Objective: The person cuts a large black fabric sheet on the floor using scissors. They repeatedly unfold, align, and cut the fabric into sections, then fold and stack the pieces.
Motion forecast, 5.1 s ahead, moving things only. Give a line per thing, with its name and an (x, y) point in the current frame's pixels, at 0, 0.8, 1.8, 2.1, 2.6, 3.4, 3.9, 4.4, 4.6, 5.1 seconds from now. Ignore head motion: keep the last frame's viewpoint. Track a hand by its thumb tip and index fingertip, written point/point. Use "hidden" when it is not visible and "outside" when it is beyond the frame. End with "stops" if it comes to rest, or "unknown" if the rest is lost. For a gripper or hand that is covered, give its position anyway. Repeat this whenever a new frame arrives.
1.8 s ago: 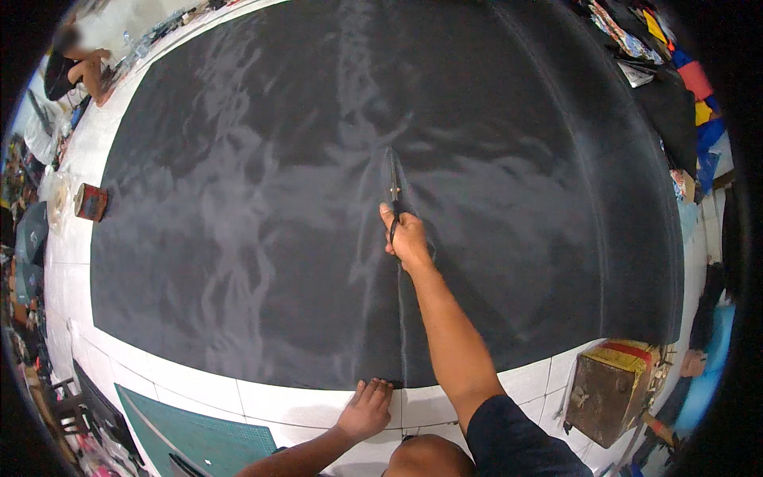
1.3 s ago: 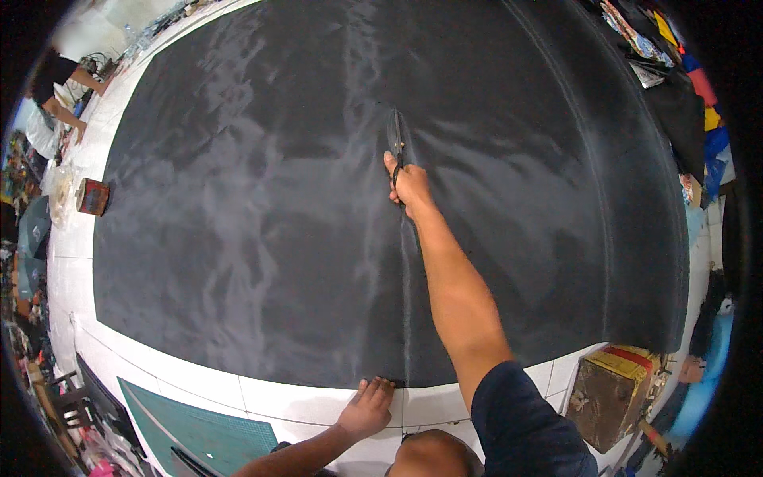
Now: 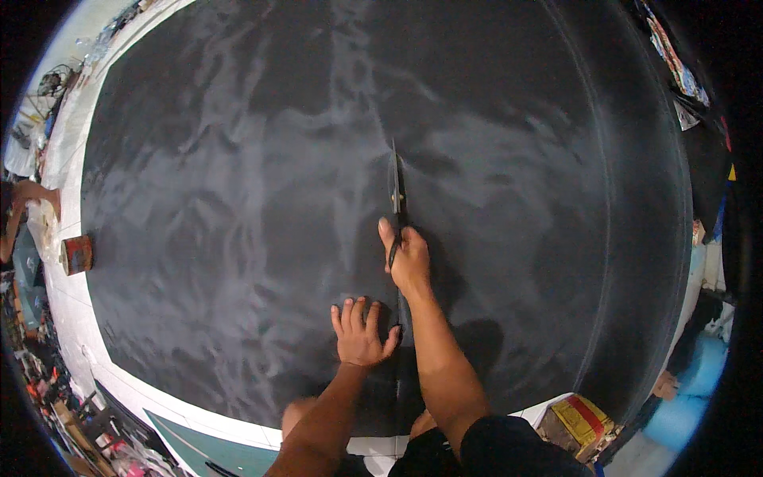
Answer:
black-handled scissors: (399, 209) (399, 76) (383, 1) outside outside (480, 161) (473, 238) (502, 417) (497, 431) (486, 457)
large black fabric sheet: (459, 203) (467, 181) (464, 117) (471, 108) (490, 97) (457, 468) stops
left hand: (395, 325)/(374, 301) (395, 330)/(375, 311) (355, 113)/(336, 97) (358, 120)/(338, 104) (355, 130)/(334, 114) (372, 123)/(351, 107) (346, 111)/(324, 96) (297, 422)/(290, 406) (326, 444)/(313, 424) outside
right hand: (381, 220)/(392, 243) (380, 102)/(391, 129) (377, 47)/(386, 69) (378, 8)/(385, 26) outside (472, 189)/(498, 179) (454, 258)/(486, 249) (479, 393)/(496, 383) (466, 432)/(484, 421) (439, 430)/(457, 417)

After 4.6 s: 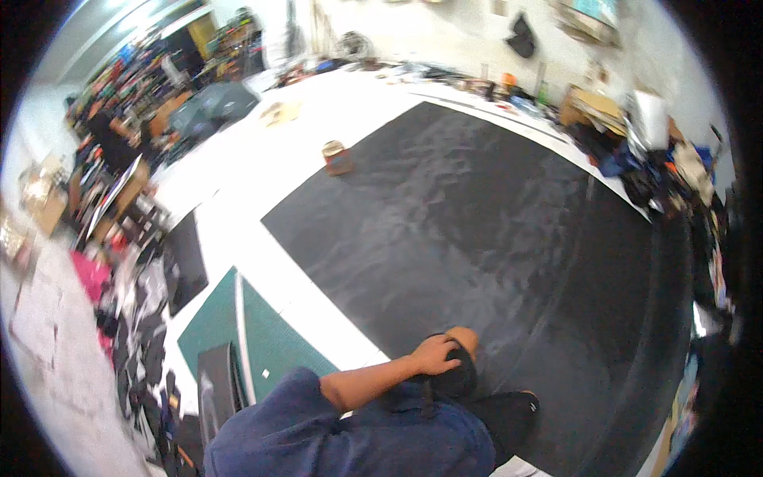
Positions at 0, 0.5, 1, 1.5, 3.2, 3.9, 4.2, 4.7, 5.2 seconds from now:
black-handled scissors: (560, 406) (540, 440) (516, 472) stops
large black fabric sheet: (590, 322) (590, 322) (590, 322) (590, 322) (656, 255) (648, 187) (589, 167) (522, 118) (450, 94)
left hand: (457, 363)/(457, 347) (427, 381)/(420, 365) (389, 414)/(381, 390) (309, 463)/(324, 430) (676, 210)/(667, 223) (600, 92)/(594, 101) (519, 61)/(514, 70) (449, 40)/(449, 49) (375, 36)/(380, 42)
right hand: (508, 449)/(522, 449) (490, 439)/(510, 431) (491, 424)/(513, 413) (472, 423)/(507, 410) (681, 282)/(686, 286) (544, 268)/(546, 278) (396, 162)/(408, 171) (321, 108)/(327, 115) (246, 90)/(251, 95)

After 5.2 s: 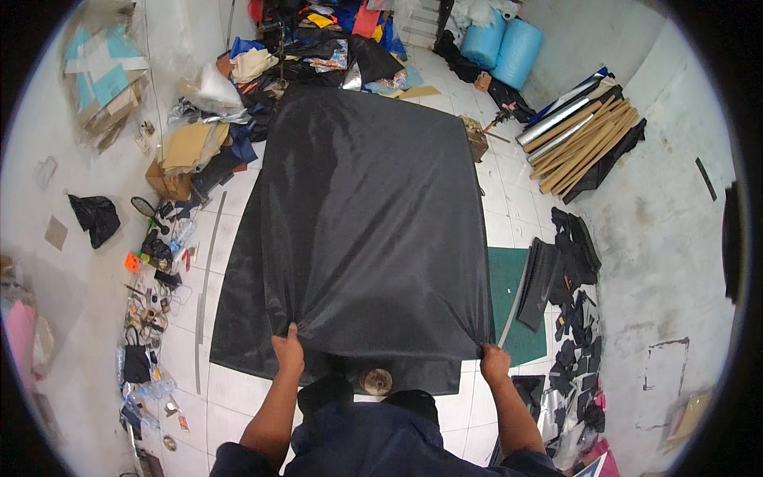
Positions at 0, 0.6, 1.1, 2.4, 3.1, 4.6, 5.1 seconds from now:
large black fabric sheet: (376, 221) (378, 306) (369, 326) (364, 303) (363, 303) (386, 328) (385, 335)
rusty red can weight: (377, 382) (377, 382) (377, 382) (377, 382) (376, 377) (366, 419) (366, 419)
left hand: (295, 323)/(289, 324) (280, 436)/(274, 426) (305, 388)/(310, 390) (271, 360)/(270, 362) (303, 362)/(307, 364) (291, 373)/(290, 376) (285, 374)/(284, 376)
right hand: (489, 352)/(485, 347) (453, 453)/(452, 446) (438, 403)/(437, 392) (423, 378)/(426, 373) (377, 385)/(381, 377) (457, 394)/(459, 393) (460, 384)/(465, 387)

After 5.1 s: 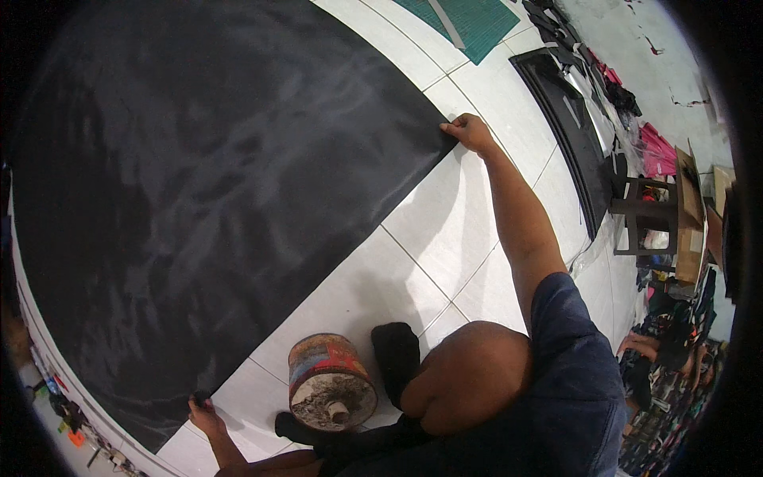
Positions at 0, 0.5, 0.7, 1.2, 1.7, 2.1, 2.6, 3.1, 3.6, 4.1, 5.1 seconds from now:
large black fabric sheet: (209, 179) (206, 187) (206, 186) (211, 188) (218, 213) (210, 219) (181, 233) (195, 221) stops
rusty red can weight: (330, 383) (330, 383) (330, 383) (330, 383) (330, 383) (330, 383) (330, 383) (328, 384) (242, 325) (216, 334) hidden
left hand: (188, 397)/(195, 398) (188, 397)/(194, 396) (187, 398)/(194, 396) (186, 396)/(195, 394) (176, 416)/(178, 412) (186, 410)/(190, 413) (183, 416)/(177, 422) (193, 405)/(176, 416) (195, 408)/(178, 416) (197, 407)/(180, 408) unknown
right hand: (441, 126)/(455, 128) (443, 125)/(450, 122) (444, 124)/(446, 118) (449, 128)/(451, 121) (460, 129)/(455, 124) (464, 107)/(462, 103) (398, 139)/(393, 121) (359, 395)/(346, 386) (256, 349)/(248, 326) (265, 377)/(235, 339) (656, 111)/(655, 122)

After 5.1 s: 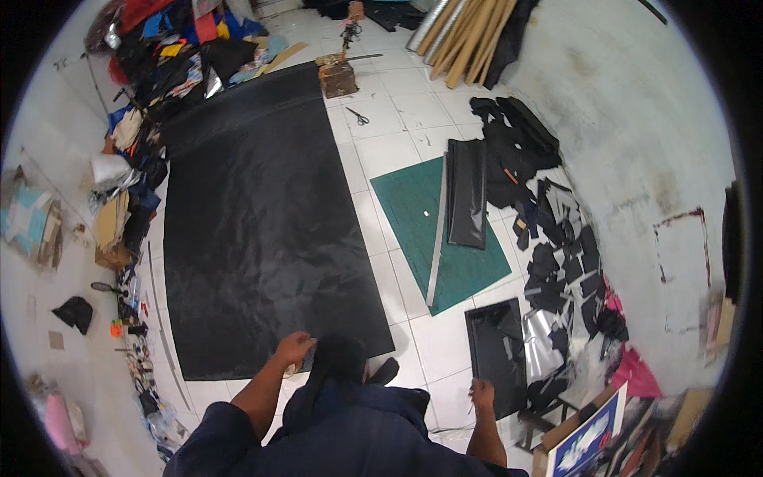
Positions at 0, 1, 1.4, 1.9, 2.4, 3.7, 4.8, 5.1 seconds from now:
black-handled scissors: (358, 116) (358, 116) (358, 116) (358, 116) (361, 116) (355, 144) (348, 149) (344, 149)
large black fabric sheet: (262, 227) (262, 227) (262, 227) (262, 227) (262, 227) (306, 158) (302, 158) (298, 158)
left hand: (311, 340)/(306, 337) (366, 141)/(363, 149) (416, 114)/(416, 120) (360, 149)/(350, 154) (343, 157)/(337, 157) (340, 150)/(338, 150) stops
right hand: (475, 382)/(473, 386) (406, 110)/(408, 110) (397, 78)/(401, 79) (358, 106)/(363, 106) (366, 123)/(370, 118) (361, 141)/(366, 143) (355, 147)/(360, 146) (351, 148)/(356, 146)

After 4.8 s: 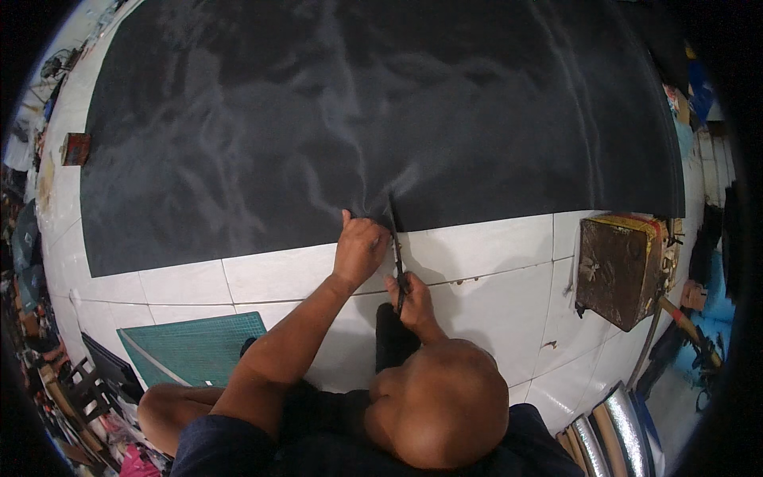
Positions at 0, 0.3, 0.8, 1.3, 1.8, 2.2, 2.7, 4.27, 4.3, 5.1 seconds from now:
black-handled scissors: (398, 256) (395, 246) (392, 231) (388, 210) (388, 177) (380, 141) (377, 102) (367, 20) stops
large black fabric sheet: (364, 113) (368, 100) (373, 90) (351, 55) (365, 89) (361, 80) (360, 63) (343, 24) (343, 22) (354, 24)
left hand: (383, 237)/(384, 236) (380, 238)/(381, 236) (375, 254)/(378, 235) (379, 261)/(378, 234) (377, 266)/(377, 235) (375, 268)/(376, 235) (373, 274)/(377, 239) (376, 279)/(379, 244) (377, 279)/(379, 244) (362, 77)/(334, 56)
right hand: (388, 282)/(396, 293) (386, 270)/(394, 284) (379, 253)/(387, 269) (379, 231)/(389, 248) (374, 192)/(383, 214) (368, 154)/(380, 178) (364, 110)/(377, 135) (353, 18)/(361, 38) (353, 19)/(361, 38) (355, 28)/(361, 48)

